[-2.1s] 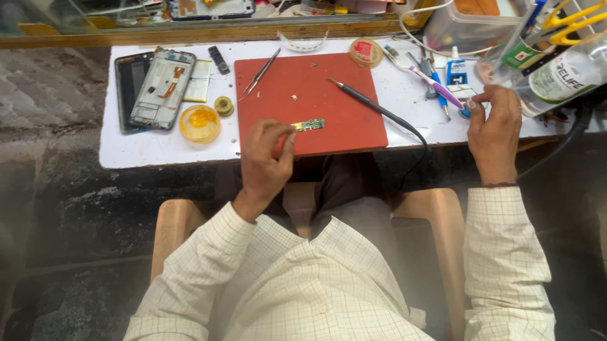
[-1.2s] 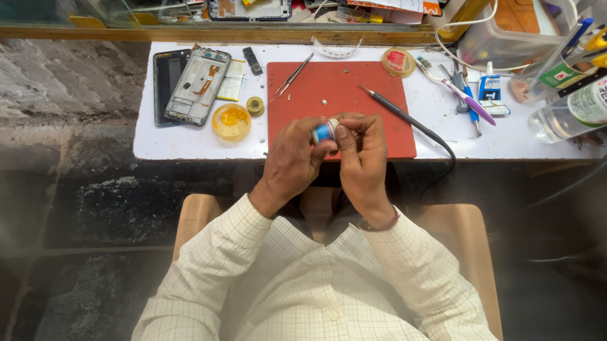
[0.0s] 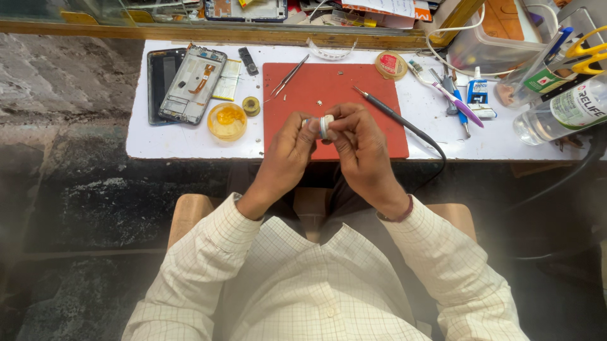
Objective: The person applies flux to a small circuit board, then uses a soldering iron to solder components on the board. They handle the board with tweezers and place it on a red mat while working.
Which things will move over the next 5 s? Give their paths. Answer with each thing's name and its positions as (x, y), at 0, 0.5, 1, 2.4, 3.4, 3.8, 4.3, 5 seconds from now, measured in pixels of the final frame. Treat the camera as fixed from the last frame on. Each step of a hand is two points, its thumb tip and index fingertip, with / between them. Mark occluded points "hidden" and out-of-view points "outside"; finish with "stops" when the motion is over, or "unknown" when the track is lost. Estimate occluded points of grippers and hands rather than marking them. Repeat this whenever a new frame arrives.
small solder paste jar with blue and orange label: (316, 128) (310, 121) (302, 122) (303, 121) (308, 135) (308, 135) (307, 134) (317, 126)
white jar cap: (328, 126) (380, 103) (417, 87) stops
thin metal applicator blade: hidden hidden hidden (344, 128) (320, 137) (321, 135) (324, 138) (342, 131)
left hand: (315, 120)/(319, 130) (291, 106)/(318, 116) (288, 98)/(301, 130) (289, 103)/(298, 125) (299, 109)/(301, 136) (300, 112)/(301, 136) (298, 111)/(299, 135) (304, 114)/(315, 129)
right hand: (330, 131)/(334, 125) (401, 78)/(406, 72) (420, 84)/(421, 78) (355, 132)/(349, 127) (329, 142)/(326, 136) (332, 139)/(331, 131) (337, 141)/(335, 135) (350, 139)/(352, 131)

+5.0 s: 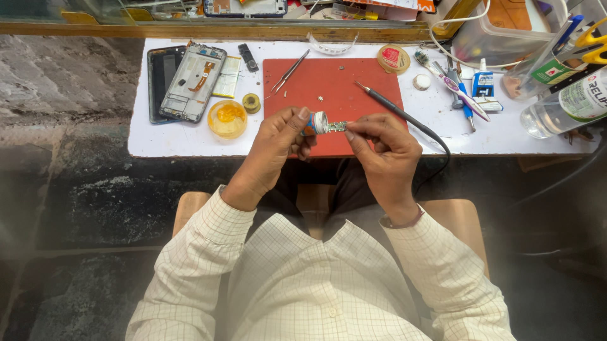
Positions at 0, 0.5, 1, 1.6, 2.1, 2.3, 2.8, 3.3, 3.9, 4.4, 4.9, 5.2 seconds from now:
small solder paste jar with blue and orange label: (316, 123) (320, 125) (322, 131) (322, 131) (325, 136) (324, 135) (324, 138) (319, 126) (304, 77) (310, 67) stops
thin metal applicator blade: (341, 128) (343, 128) (355, 128) (355, 124) (339, 131) (342, 138) (338, 134) (354, 131) (366, 127) (357, 132) (343, 133) (341, 132)
left hand: (302, 112)/(314, 126) (318, 130)/(327, 118) (321, 134)/(331, 123) (321, 133)/(328, 122) (313, 125)/(326, 142) (316, 128)/(330, 134) (314, 128)/(325, 142) (314, 128)/(323, 116) (311, 88)/(301, 72) (308, 81)/(300, 52) (324, 132)/(318, 125) (325, 132)/(319, 125)
right hand: (350, 135)/(352, 127) (349, 132)/(351, 124) (364, 132)/(366, 124) (364, 129)/(366, 122) (348, 134)/(348, 130) (353, 141)/(351, 135) (349, 138)/(347, 132) (363, 138)/(363, 130) (374, 132)/(374, 128) (364, 137)/(366, 134) (348, 138)/(349, 134) (346, 137)/(347, 133)

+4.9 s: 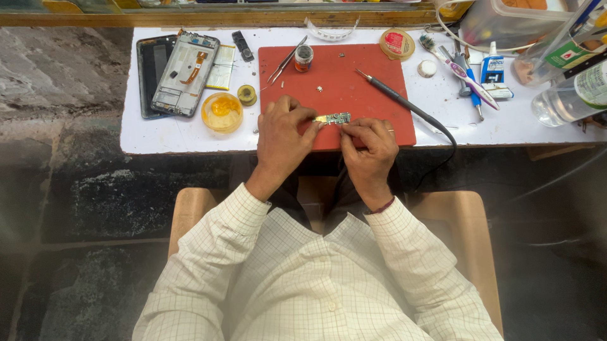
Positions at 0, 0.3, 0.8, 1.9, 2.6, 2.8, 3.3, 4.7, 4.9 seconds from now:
small green circuit board: (332, 119) (333, 118) (332, 118) (328, 119) (326, 121) (326, 121) (324, 120) (327, 107) (327, 107)
thin metal applicator blade: (340, 126) (337, 125) (338, 123) (339, 124) (340, 123) (342, 124) (355, 119) (335, 116) (334, 118)
right hand: (345, 130)/(346, 127) (343, 129)/(344, 126) (345, 128)/(343, 125) (347, 123)/(346, 119) (348, 120)/(347, 117) (348, 120)/(347, 117) (360, 121)/(360, 116) (342, 117)/(342, 114) (341, 118)/(342, 115)

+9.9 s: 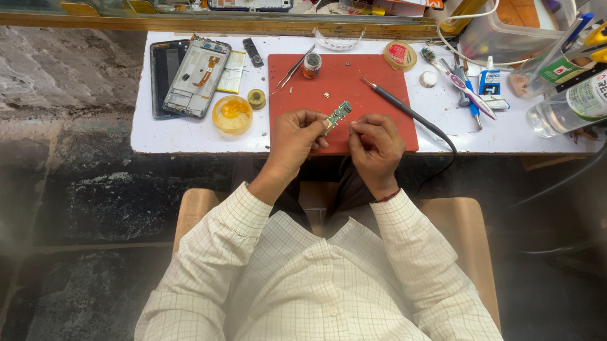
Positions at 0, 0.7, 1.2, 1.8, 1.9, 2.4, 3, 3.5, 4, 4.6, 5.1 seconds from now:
thin metal applicator blade: (351, 124) (339, 120) (346, 118) (346, 117) (345, 116) (343, 118) hidden hidden hidden hidden (351, 118)
right hand: (353, 126)/(356, 124) (349, 132)/(342, 118) (353, 127)/(349, 118) (354, 126)/(349, 118) (351, 124)/(349, 117) (352, 125)/(348, 118) (342, 125)/(344, 118) (339, 123)/(344, 121) (342, 124)/(346, 120) (341, 128)/(342, 123) (354, 123)/(356, 118)

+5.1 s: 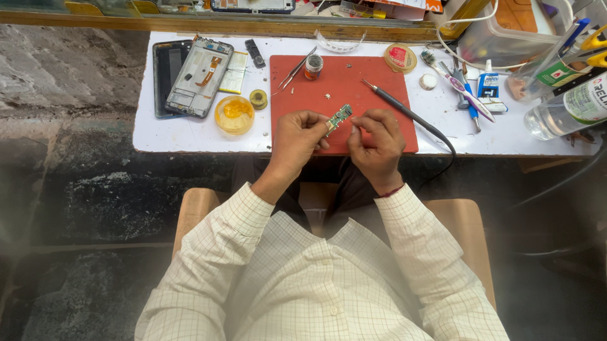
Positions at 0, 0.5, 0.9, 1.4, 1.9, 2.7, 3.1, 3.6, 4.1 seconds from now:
small green circuit board: (339, 118) (330, 115) (327, 117) stops
round tub of yellow flux: (234, 116) (234, 116) (234, 116) (234, 116) (234, 116) (278, 118) (289, 131) (284, 121) (231, 109)
thin metal applicator blade: (352, 119) (368, 113) (362, 113) (358, 115) (355, 116) (337, 123) (309, 128) (325, 128) (346, 125)
left hand: (328, 123)/(329, 122) (320, 120)/(319, 120) (328, 124)/(322, 110) (333, 124)/(330, 116) (270, 104)/(239, 78) (283, 139)/(265, 99) (291, 149)/(288, 105) (288, 145)/(272, 101) (244, 122)/(213, 90)
right hand: (355, 125)/(357, 120) (373, 120)/(373, 114) (370, 115)/(365, 112) (370, 117)/(364, 116) (366, 116)/(367, 109) (342, 129)/(344, 125) (316, 131)/(317, 124) (332, 131)/(331, 124) (357, 129)/(356, 124)

